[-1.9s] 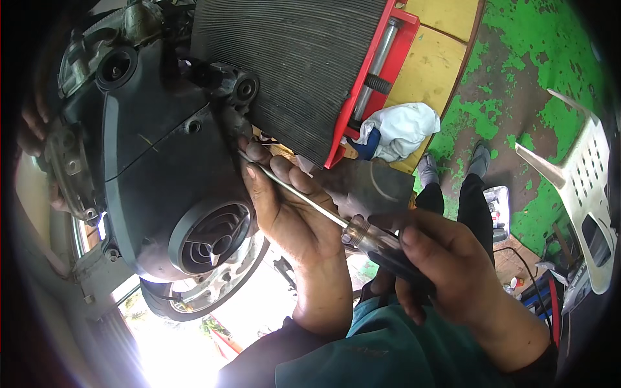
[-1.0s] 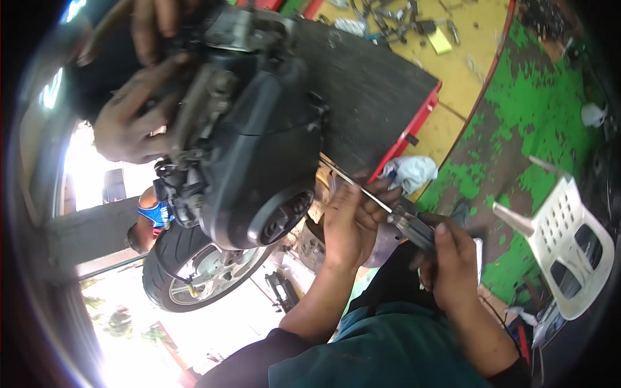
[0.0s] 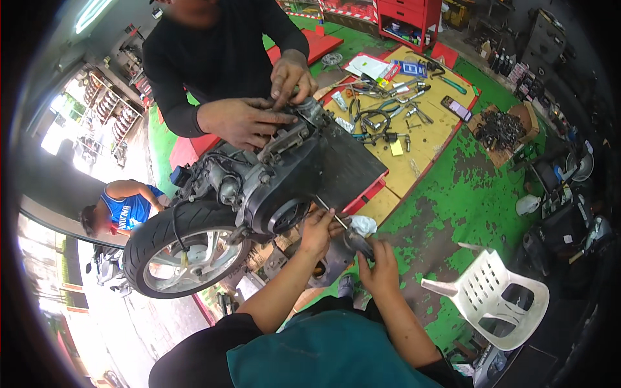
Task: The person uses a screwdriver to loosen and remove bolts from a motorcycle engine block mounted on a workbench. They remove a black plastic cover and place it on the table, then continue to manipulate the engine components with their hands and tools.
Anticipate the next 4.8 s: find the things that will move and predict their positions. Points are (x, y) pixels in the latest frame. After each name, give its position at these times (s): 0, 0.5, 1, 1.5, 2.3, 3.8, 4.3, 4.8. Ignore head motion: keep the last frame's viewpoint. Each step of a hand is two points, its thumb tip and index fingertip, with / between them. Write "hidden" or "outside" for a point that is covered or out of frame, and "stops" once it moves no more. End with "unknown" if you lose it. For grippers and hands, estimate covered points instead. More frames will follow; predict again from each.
black-handled screwdriver: (345, 228) (350, 223) (348, 228) (347, 225) (369, 225) (389, 164) (377, 167) (377, 167)
left hand: (331, 209)/(335, 210) (334, 206)/(335, 206) (333, 209)/(333, 207) (335, 206)/(334, 206) (299, 219)/(295, 202) (280, 218)/(246, 168) (293, 198)/(243, 206) (293, 197)/(245, 207)
right hand: (360, 252)/(371, 239) (371, 246)/(370, 238) (368, 248)/(375, 237) (365, 244)/(365, 243) (383, 247)/(386, 239) (400, 178)/(401, 168) (418, 147)/(414, 143) (406, 133)/(403, 133)

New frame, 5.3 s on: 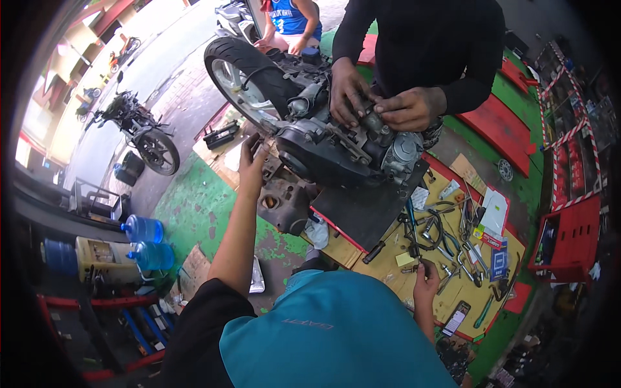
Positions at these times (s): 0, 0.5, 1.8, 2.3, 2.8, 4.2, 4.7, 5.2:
black-handled screwdriver: (382, 241) (382, 241) (382, 241) (382, 241) (382, 241) (375, 241) (377, 286) (314, 273)
left hand: (272, 149)/(255, 134) (305, 166)/(289, 124) (314, 153)/(308, 114) (285, 194)/(271, 159) (284, 225)/(269, 193) (319, 246)/(320, 231) (332, 209)/(333, 207) (327, 212)/(330, 215)
right hand: (421, 265)/(420, 261) (410, 283)/(410, 280) (403, 288)/(414, 283) (414, 273)/(424, 266) (421, 264)/(422, 257) (373, 244)/(375, 255) (369, 297)/(377, 292) (308, 285)/(316, 283)

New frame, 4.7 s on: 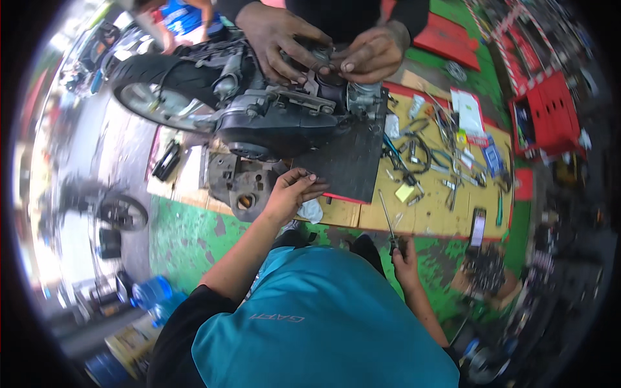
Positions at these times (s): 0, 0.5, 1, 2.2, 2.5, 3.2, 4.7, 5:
black-handled screwdriver: (391, 231) (326, 252) (310, 227) (296, 216) (301, 218) (297, 216) (305, 222) (308, 223)
small metal screw: hidden (311, 185) (312, 154) (314, 150) (314, 149) (315, 151) (319, 154) (319, 153)
left hand: (311, 178)/(311, 176) (308, 185)/(313, 187) (308, 161)/(313, 165) (307, 168)/(318, 165) (308, 168)/(312, 167) (306, 176)/(312, 179) (317, 177)/(320, 183) (319, 176)/(326, 178)
right hand: (390, 246)/(395, 237) (327, 267)/(333, 261) (301, 250)/(314, 243) (304, 238)/(293, 229) (289, 244)/(307, 240) (292, 244)/(298, 238) (296, 251)/(307, 248) (297, 253)/(314, 250)

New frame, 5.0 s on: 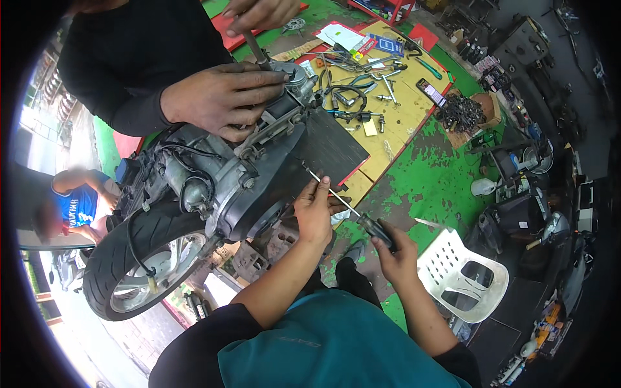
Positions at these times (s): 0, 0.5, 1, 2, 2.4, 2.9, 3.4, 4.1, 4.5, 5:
black-handled screwdriver: (356, 213) (354, 211) (352, 212) (345, 218) (342, 221) (348, 219) (347, 237) (343, 227) (343, 225) (341, 216)
small metal screw: (304, 165) (304, 164) (305, 167) (308, 164) (307, 165) (307, 164) (296, 179) (300, 172) (306, 165) (312, 164)
left hand: (324, 178)/(327, 175) (320, 175)/(326, 172) (314, 177)/(309, 164) (267, 199)/(217, 144) (267, 199)/(218, 146) (259, 207)/(216, 153) (250, 225)/(189, 175) (246, 217)/(179, 169) (250, 204)/(176, 156) (239, 207)/(187, 154)
right hand: (377, 238)/(382, 222) (371, 239)/(377, 221) (370, 237)/(376, 221) (366, 226)/(358, 233) (353, 236)/(355, 233) (363, 245)/(369, 222) (375, 235)/(352, 247) (355, 246)/(355, 222) (372, 242)/(346, 232) (360, 242)/(355, 220)

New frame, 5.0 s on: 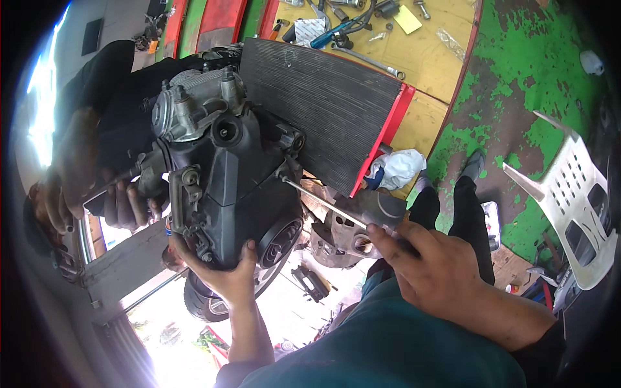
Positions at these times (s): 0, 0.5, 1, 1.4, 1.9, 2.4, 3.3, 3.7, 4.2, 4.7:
black-handled screwdriver: (363, 225) (370, 227) (372, 225) (378, 222) (383, 224) (377, 237) (378, 233) (382, 229) (361, 189) (365, 155)
small metal screw: (281, 178) (275, 189) (262, 199) (265, 193) (264, 186) (279, 182) (279, 182) hidden hidden hidden
left hand: (247, 242)/(175, 232) (251, 233)/(177, 223) (328, 213)/(330, 193) (326, 188)/(335, 176) (327, 187)/(335, 167) (318, 206)/(321, 189) (319, 193)/(321, 178) (321, 197)/(327, 187) (300, 171)/(311, 171) (293, 174)/(315, 171)
right hand: (399, 260)/(386, 228) (403, 259)/(389, 226) (404, 257)/(389, 228) (414, 259)/(417, 240) (401, 268)/(405, 232) (352, 186)/(340, 146) (247, 135)/(257, 133) (240, 136)/(256, 118) (249, 129)/(267, 119) (275, 136)/(281, 125)

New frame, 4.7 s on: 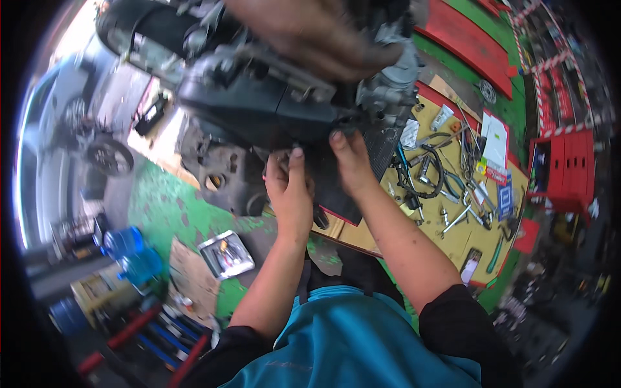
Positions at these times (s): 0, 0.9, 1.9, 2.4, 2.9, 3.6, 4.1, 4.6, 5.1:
black-handled screwdriver: (316, 213) (298, 197) (292, 182) (278, 149) (282, 146) (277, 160) (296, 168) (300, 171) (298, 173)
left hand: (294, 147)/(297, 165) (286, 154)/(300, 151) (301, 134)/(303, 138) (302, 138)/(303, 141) (300, 141)/(304, 142) (280, 157)/(282, 161) (298, 148)/(294, 150) stops
right hand: (330, 132)/(332, 116) (325, 129)/(333, 114) (330, 123)/(328, 107) (308, 143)/(328, 114) (304, 136)/(334, 106) (304, 138)/(345, 97) (309, 138)/(349, 100) (311, 137)/(345, 102) (310, 135)/(341, 105)

